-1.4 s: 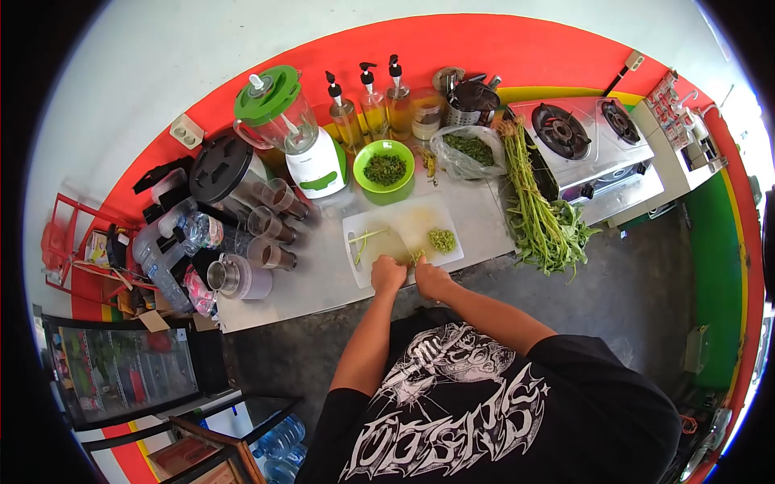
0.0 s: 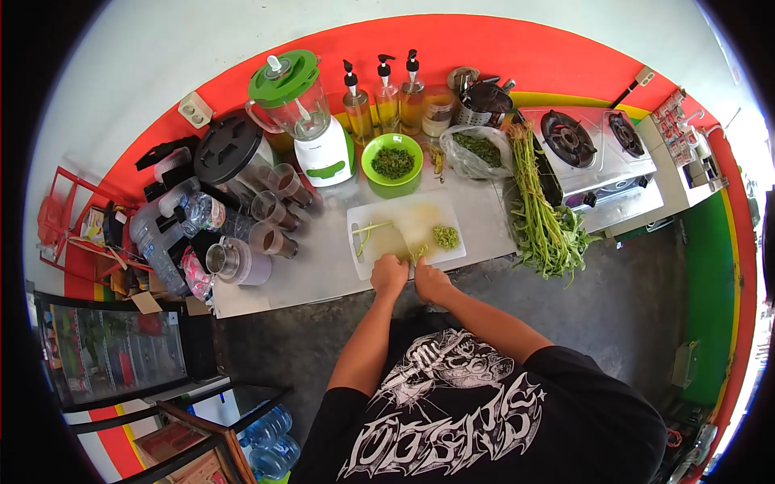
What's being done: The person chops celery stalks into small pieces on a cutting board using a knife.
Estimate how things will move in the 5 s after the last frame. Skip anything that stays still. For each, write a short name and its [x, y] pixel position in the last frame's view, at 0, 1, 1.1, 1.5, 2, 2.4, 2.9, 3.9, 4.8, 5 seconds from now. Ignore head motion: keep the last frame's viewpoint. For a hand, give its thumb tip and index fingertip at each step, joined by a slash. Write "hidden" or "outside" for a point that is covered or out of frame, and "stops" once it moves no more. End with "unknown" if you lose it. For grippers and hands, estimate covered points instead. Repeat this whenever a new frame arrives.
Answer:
kitchen knife: [406, 247] [405, 248] [404, 249] [418, 238] [417, 236] [414, 240] [413, 240] [411, 241] stops
left hand: [406, 261]/[398, 266] [407, 262]/[397, 267] [407, 263]/[396, 268] [413, 257]/[401, 263] [415, 254]/[412, 255] [411, 257]/[411, 255] [412, 262]/[412, 261] [407, 261]/[410, 261] [406, 259]/[407, 257] [405, 258]/[406, 256]

